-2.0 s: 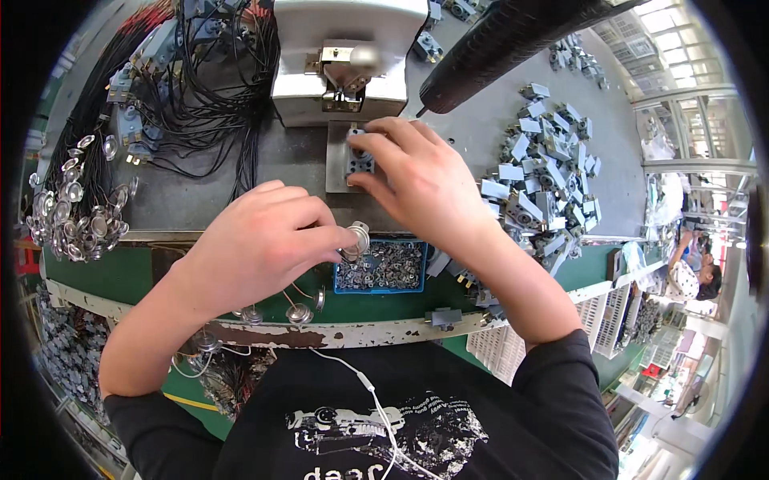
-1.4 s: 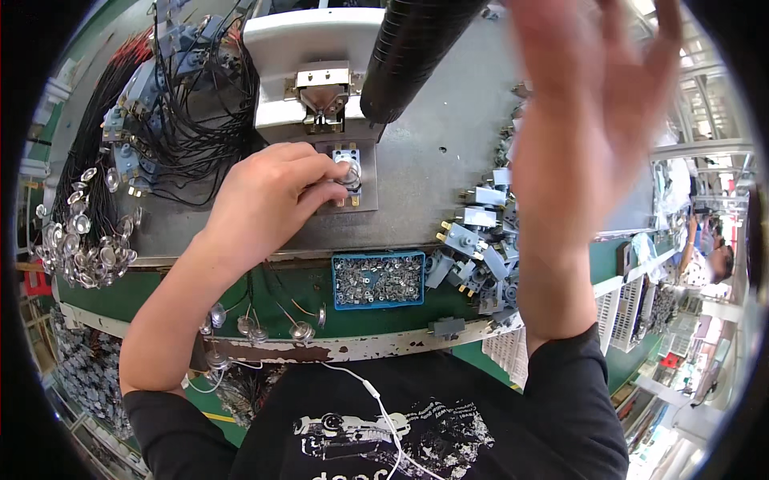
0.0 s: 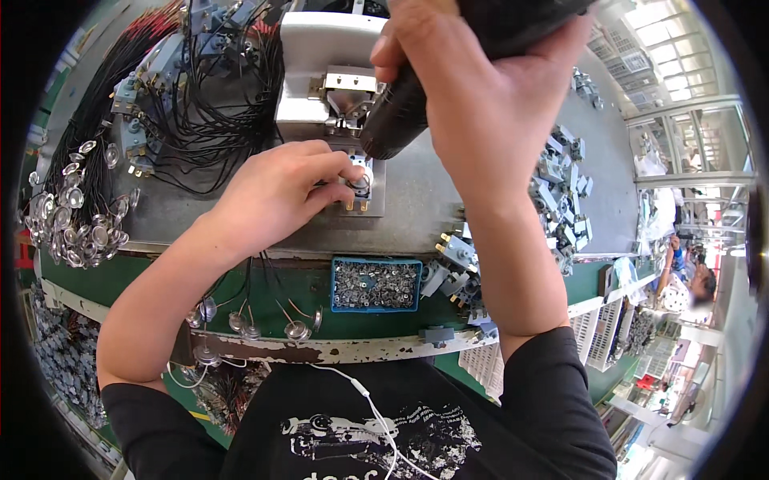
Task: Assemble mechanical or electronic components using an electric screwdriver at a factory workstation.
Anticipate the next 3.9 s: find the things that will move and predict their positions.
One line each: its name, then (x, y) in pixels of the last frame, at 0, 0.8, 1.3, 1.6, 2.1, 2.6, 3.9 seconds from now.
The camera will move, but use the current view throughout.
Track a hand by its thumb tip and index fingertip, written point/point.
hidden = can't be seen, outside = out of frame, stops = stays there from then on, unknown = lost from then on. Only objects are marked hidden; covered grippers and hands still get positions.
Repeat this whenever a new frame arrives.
black electric screwdriver: (463, 48) (434, 54) (397, 77) (466, 83) (400, 11) (503, 66) (469, 86)
round metal capsule with black lead: (358, 180) (358, 185) (355, 187) (352, 183) (352, 183) (356, 187) (345, 191)
left hand: (341, 197)/(346, 178) (344, 194)/(345, 178) (340, 199)/(343, 180) (353, 290)/(360, 281) (364, 305)/(370, 299) (343, 205)/(345, 198) (351, 202)/(346, 167)
right hand: outside (333, 14)/outside (302, 40)/outside (304, 24)/outside outside (391, 14)/outside (324, 102)/(354, 44)

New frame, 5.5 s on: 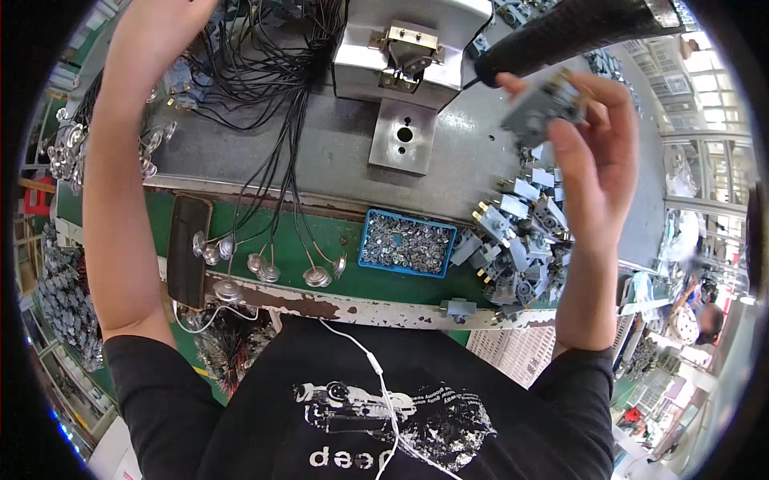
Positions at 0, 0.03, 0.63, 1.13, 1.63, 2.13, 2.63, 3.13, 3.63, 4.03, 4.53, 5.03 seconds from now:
blue-grey switch housing: (543, 109) (526, 101) (401, 133) (406, 134) stops
round metal capsule with black lead: hidden hidden hidden (217, 258) (245, 263) (236, 253) (234, 260) (361, 217) (503, 177) (439, 187) (444, 188) (424, 191)
left hand: outside outside (291, 187)/(268, 187) (280, 142)/(266, 154) (303, 186)/(321, 160) (273, 196)/(326, 143) (270, 200)/(329, 129) (326, 159)/(371, 132) (385, 161)/(413, 141) (357, 174)/(384, 165) (379, 176)/(404, 171) (369, 188)/(395, 194)
right hand: (544, 122)/(552, 74) (527, 122)/(534, 65) (391, 149)/(392, 109) (401, 153)/(406, 113) (322, 252)/(321, 218) (273, 235)/(270, 222) (269, 224)/(263, 231) (383, 235)/(373, 200) (467, 171)/(481, 139) (438, 183)/(416, 166) (439, 203)/(431, 159) (428, 180)/(403, 162)

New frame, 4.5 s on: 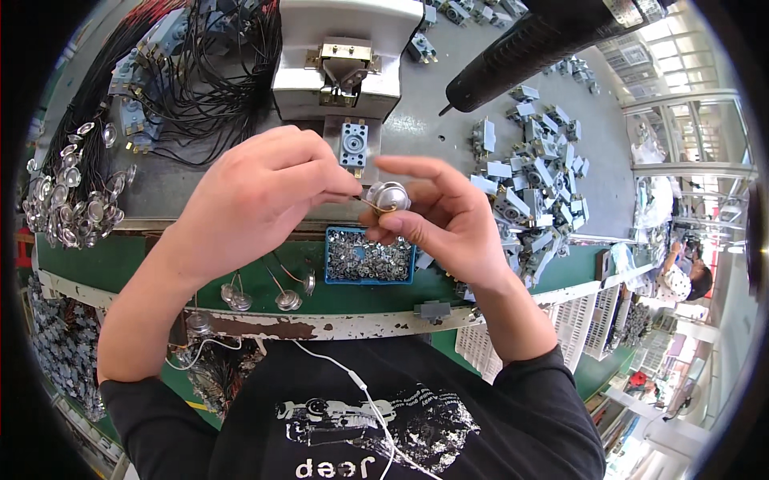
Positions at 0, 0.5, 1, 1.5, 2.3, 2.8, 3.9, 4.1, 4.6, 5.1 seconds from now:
black electric screwdriver: (547, 38) (547, 38) (547, 38) (497, 24) outside outside (428, 9) (424, 15) (423, 44) (470, 5)
round metal capsule with black lead: (388, 198) (354, 199) (346, 116) (363, 140) (342, 138) (351, 140) (351, 140) (353, 140) (349, 148) (355, 137)
left hand: (324, 196)/(344, 189) (316, 209)/(340, 212) (335, 151)/(336, 125) (331, 167)/(341, 145) (348, 170)/(341, 152) (352, 171)/(347, 149) (344, 166)/(340, 141) (347, 168)/(341, 144) (336, 164)/(337, 140) (354, 274)/(359, 268)
right hand: (386, 215)/(372, 171) (372, 192)/(347, 177) (486, 85)/(479, 64) outside unknown

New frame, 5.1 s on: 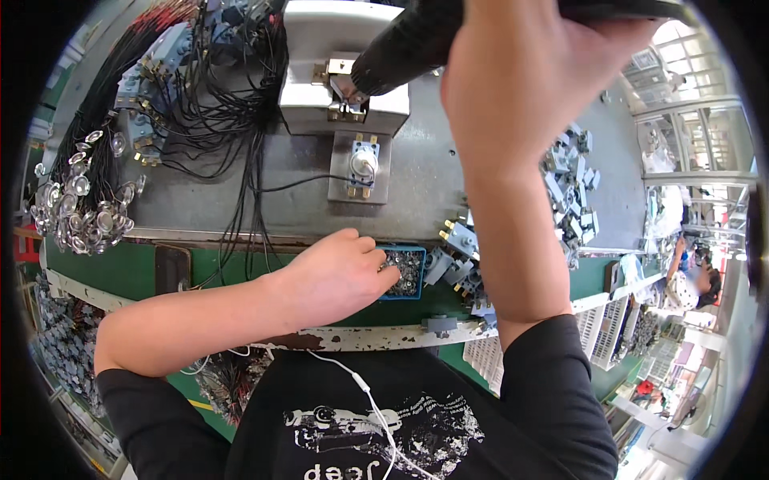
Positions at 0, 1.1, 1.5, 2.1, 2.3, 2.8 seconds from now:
black electric screwdriver: (481, 18) (522, 10) outside (533, 18) (548, 50) (529, 59)
left hand: (363, 287)/(368, 280) (350, 189)/(345, 181) (353, 191)/(348, 181) (361, 188)/(351, 167) (359, 187)/(350, 162) (359, 187)/(353, 157)
right hand: outside outside outside outside outside (406, 15)/(416, 11)

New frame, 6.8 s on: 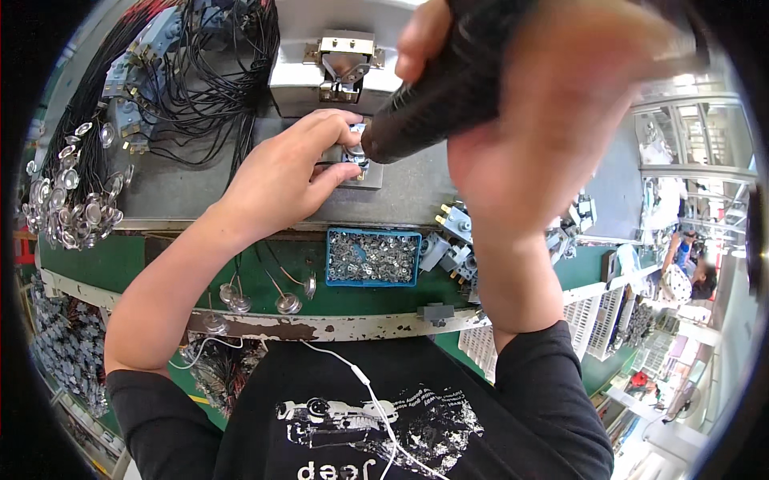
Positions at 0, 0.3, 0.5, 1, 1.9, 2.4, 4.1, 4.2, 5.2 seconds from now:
black electric screwdriver: hidden (507, 44) (487, 33) (508, 39) (513, 43) (513, 35) (536, 22) stops
round metal capsule with black lead: (356, 151) (353, 149) (353, 146) (357, 145) (355, 145) (351, 136) hidden hidden hidden
round metal capsule with black lead: (310, 287) (310, 287) (310, 287) (310, 287) (310, 287) (310, 287) (346, 286) (363, 275) (441, 199)
left hand: (351, 171)/(344, 141) (351, 172)/(349, 137) (350, 171)/(349, 134) (357, 166)/(359, 131) (356, 171)/(354, 132) (331, 160)/(343, 131) (278, 264)/(292, 255) (289, 259)/(310, 247) (331, 206)/(349, 186)

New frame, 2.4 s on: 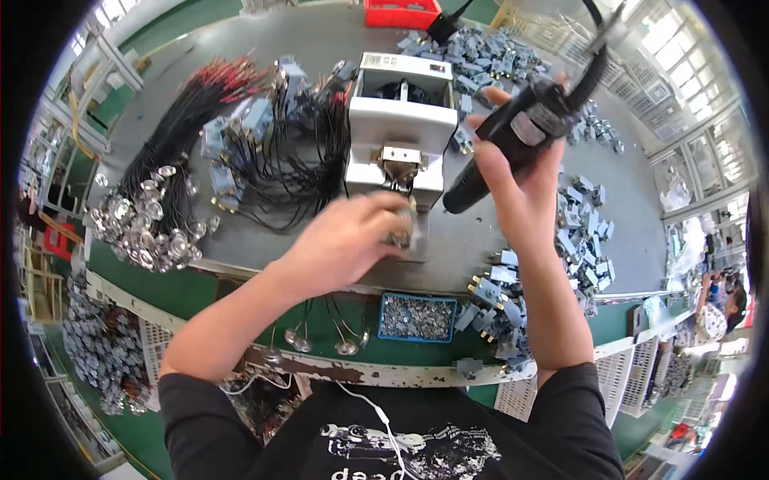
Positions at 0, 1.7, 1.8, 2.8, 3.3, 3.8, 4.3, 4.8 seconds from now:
black electric screwdriver: (514, 138) (530, 123) stops
round metal capsule with black lead: (364, 338) (393, 335) (407, 326) (468, 268) (429, 283) (448, 275) (435, 272) (403, 273)
left hand: (387, 237)/(397, 215) (339, 312)/(351, 307) (349, 309)/(367, 301) (386, 271)/(401, 257) (378, 277)/(392, 267) (381, 263)/(402, 258) (389, 274)/(407, 272) (382, 291)/(394, 272)
right hand: (486, 144)/(551, 84) (427, 253)/(412, 231) (421, 249)/(410, 229) (449, 279)/(449, 236) (426, 280)/(409, 273) (435, 288)/(430, 252) (434, 278)/(423, 247) (457, 246)/(455, 216)

